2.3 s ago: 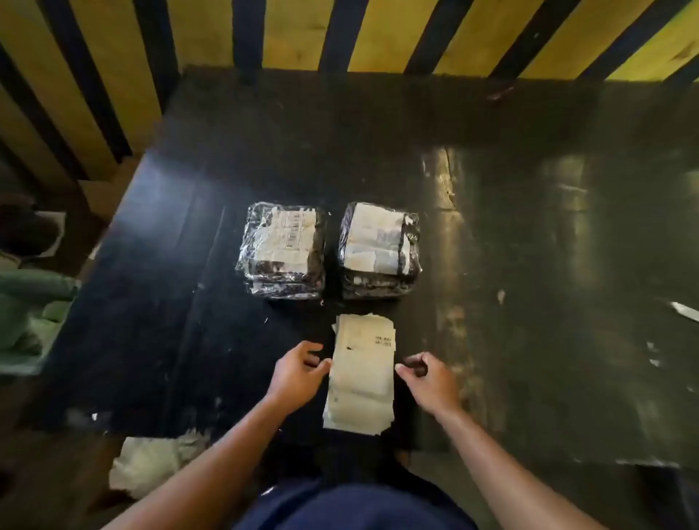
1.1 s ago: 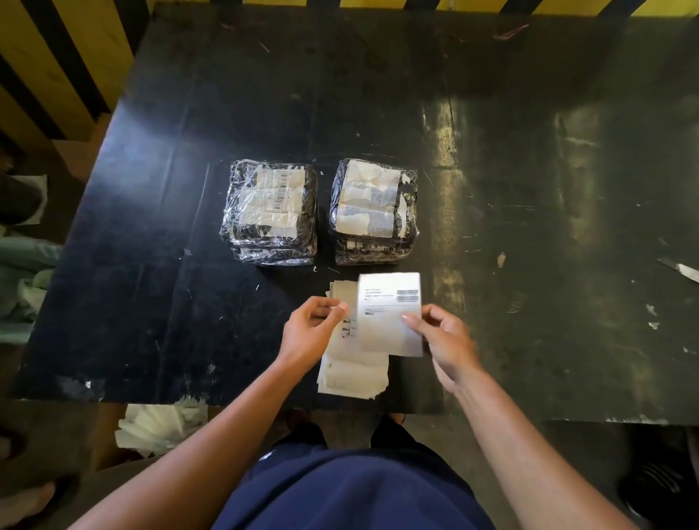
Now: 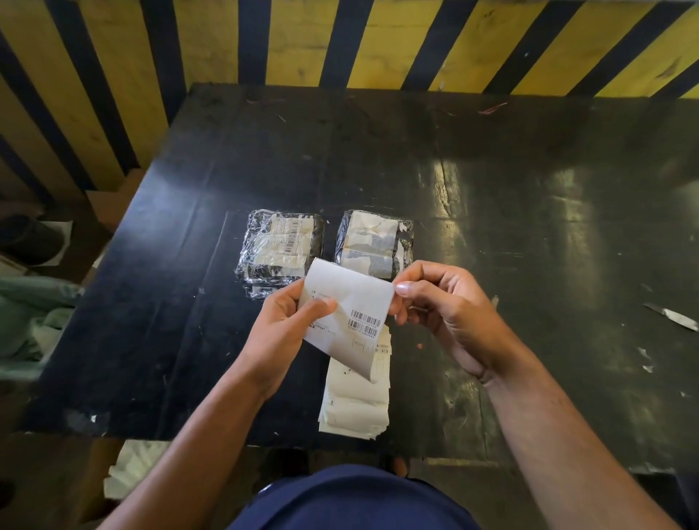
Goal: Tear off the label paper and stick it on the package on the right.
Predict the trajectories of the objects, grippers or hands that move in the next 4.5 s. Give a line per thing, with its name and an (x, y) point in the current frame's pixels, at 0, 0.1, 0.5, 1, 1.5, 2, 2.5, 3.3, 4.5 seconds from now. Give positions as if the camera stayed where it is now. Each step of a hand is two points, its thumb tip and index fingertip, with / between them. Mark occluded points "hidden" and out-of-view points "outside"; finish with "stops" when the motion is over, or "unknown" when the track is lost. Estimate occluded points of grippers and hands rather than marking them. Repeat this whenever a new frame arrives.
white shipping label with barcodes: (348, 315) (349, 315) (349, 317) (379, 310) (379, 329) (339, 297) (304, 294) (355, 327) (387, 297)
white label backing paper: hidden hidden hidden hidden (400, 363) (398, 302) (440, 309) (419, 350) (430, 369)
left hand: (332, 303)/(340, 295) (332, 304)/(342, 295) (336, 301)/(348, 293) (364, 303)/(354, 283) (357, 308)/(360, 310) (299, 297)/(306, 296) (250, 286)/(260, 281) (324, 314)/(333, 313) (334, 293)/(335, 292)
right hand: (396, 288)/(392, 296) (396, 289)/(393, 297) (396, 292)/(395, 301) (388, 303)/(390, 309) (381, 308)/(383, 316) (430, 302)/(428, 303) (499, 309)/(496, 304) (438, 359)/(442, 358) (410, 301)/(416, 301)

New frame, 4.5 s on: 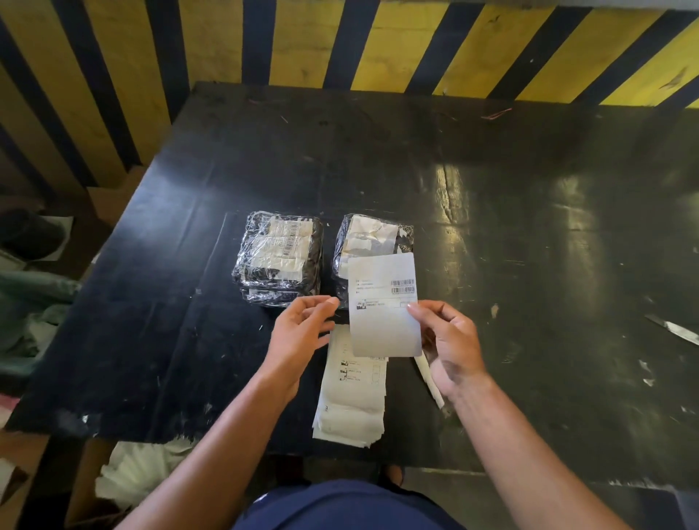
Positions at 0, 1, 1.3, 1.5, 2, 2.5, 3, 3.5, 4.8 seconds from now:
white shipping label with barcodes: (384, 305) (377, 249) (375, 246) (375, 246) (373, 248) (371, 235) (373, 242) stops
left hand: (331, 299)/(332, 298) (357, 236)/(353, 240) (356, 232)/(351, 236) (355, 234)/(351, 238) (355, 240)/(343, 227) (370, 276)/(368, 242) (373, 277)/(368, 239) (371, 287)/(366, 240) (357, 318)/(358, 266)
right hand: (408, 309)/(414, 310) (398, 248)/(400, 251) (394, 244)/(397, 248) (394, 245)/(396, 248) (395, 247)/(413, 245) (374, 258)/(376, 233) (388, 244)/(385, 218) (392, 253)/(397, 235) (388, 303)/(392, 257)

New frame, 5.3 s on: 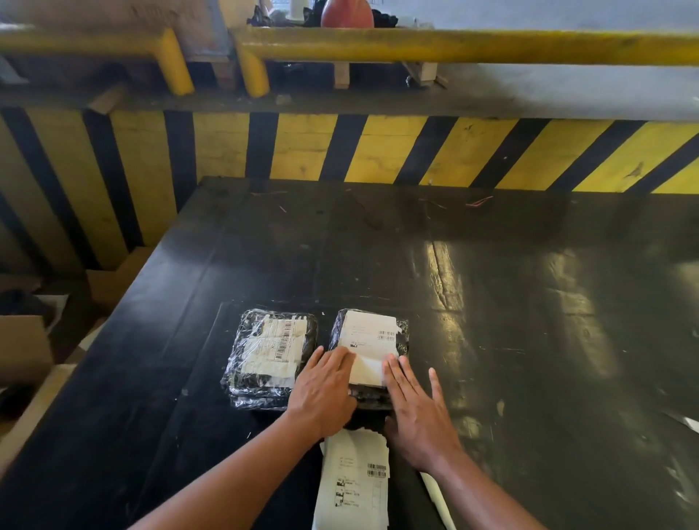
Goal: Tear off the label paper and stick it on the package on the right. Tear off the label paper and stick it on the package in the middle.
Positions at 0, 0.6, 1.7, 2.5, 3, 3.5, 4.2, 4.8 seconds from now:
white shipping label with barcodes: (368, 345) (377, 340) (371, 338) (434, 321) (508, 386) (514, 392) stops
black plastic-wrapped package: (369, 350) (369, 350) (373, 341) (434, 324) (508, 384) (517, 388) (510, 401) (510, 401)
white shipping label with item pictures: (355, 484) (355, 484) (355, 484) (355, 484) (355, 484) (355, 484) (356, 483) (382, 502)
left hand: (355, 388)/(358, 351) (374, 356)/(376, 331) (351, 345)/(329, 339) (416, 332)/(388, 312) (489, 407)/(459, 380) (472, 422)/(460, 399) (328, 498)/(319, 493) (327, 483)/(312, 477)
right hand: (384, 409)/(390, 356) (391, 413)/(391, 356) (398, 348)/(404, 365) (458, 344)/(455, 347) (537, 411)/(534, 401) (541, 411)/(554, 395) (367, 486)/(387, 494) (401, 501)/(401, 508)

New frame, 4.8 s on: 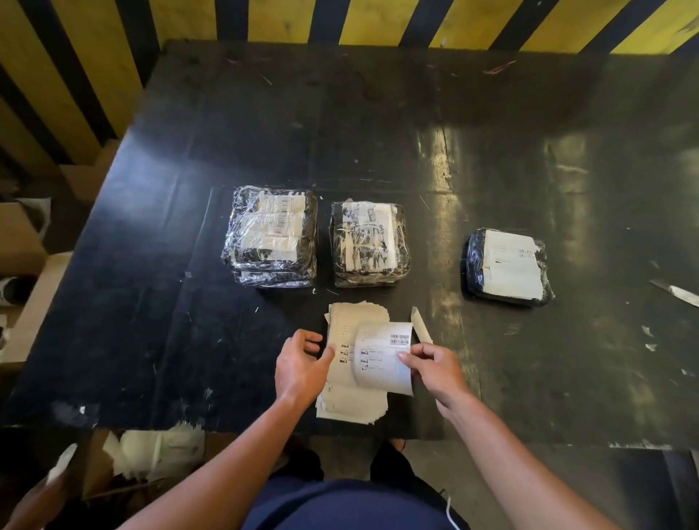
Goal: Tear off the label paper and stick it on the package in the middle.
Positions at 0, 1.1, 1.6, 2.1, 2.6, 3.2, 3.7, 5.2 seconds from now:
white shipping label with item pictures: (383, 356) (352, 303) (354, 316) (352, 325) (378, 313) (381, 326) (327, 275) (366, 327)
white label backing paper: hidden hidden hidden hidden hidden (408, 372) (404, 286) (455, 331)
left hand: (333, 343)/(319, 339) (322, 288)/(334, 287) (327, 291)/(338, 297) (340, 299)/(351, 305) (362, 300)/(362, 288) (360, 305)/(363, 311) (279, 287)/(286, 285) (339, 310)/(345, 314)
right hand: (400, 354)/(401, 359) (405, 280)/(399, 289) (404, 295)/(400, 303) (395, 307)/(393, 313) (386, 308)/(390, 313) (377, 305)/(380, 313) (443, 292)/(435, 288) (397, 343)/(409, 342)

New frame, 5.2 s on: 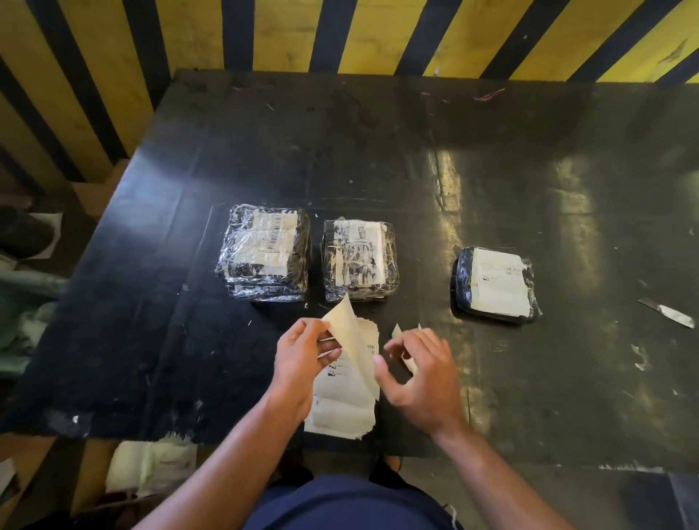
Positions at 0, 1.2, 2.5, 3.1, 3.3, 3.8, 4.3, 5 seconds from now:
white shipping label with item pictures: (351, 341) (366, 303) (358, 253) (358, 245) (354, 245) (355, 249) (358, 246) (358, 252)
left hand: (324, 323)/(330, 327) (340, 299)/(339, 300) (340, 248)/(334, 244) (350, 274)/(345, 242) (353, 283)/(341, 248) (353, 299)/(339, 249) (350, 300)/(340, 249) (348, 303)/(340, 249)
right hand: (378, 356)/(390, 356) (391, 305)/(394, 307) (375, 250)/(377, 251) (364, 275)/(361, 255) (356, 256)/(354, 234) (358, 253)/(359, 225) (358, 278)/(355, 248) (371, 309)/(376, 274)

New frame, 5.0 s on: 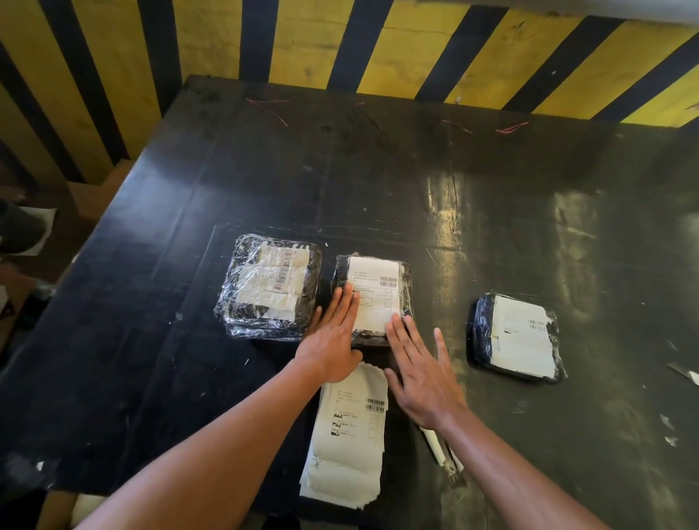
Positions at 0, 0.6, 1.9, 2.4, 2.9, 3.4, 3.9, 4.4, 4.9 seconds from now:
white shipping label with item pictures: (372, 295) (372, 295) (380, 292) (373, 295) (392, 254) (514, 307) (530, 328) stops
black plastic-wrapped package: (371, 298) (371, 298) (371, 298) (374, 298) (391, 264) (513, 311) (526, 329) stops
left hand: (358, 351)/(354, 291) (362, 368)/(363, 314) (382, 285)/(364, 251) (353, 323)/(338, 312) (372, 267)/(356, 261) (487, 327)/(480, 324) (474, 362)/(466, 344) (316, 412)/(306, 408) (322, 424)/(313, 419)
right hand: (385, 363)/(392, 322) (384, 363)/(391, 319) (390, 363)/(393, 316) (399, 321)/(407, 320) (424, 265)/(428, 281) (542, 341)/(550, 338) (558, 363)/(576, 355) (385, 424)/(395, 426) (374, 424)/(381, 431)

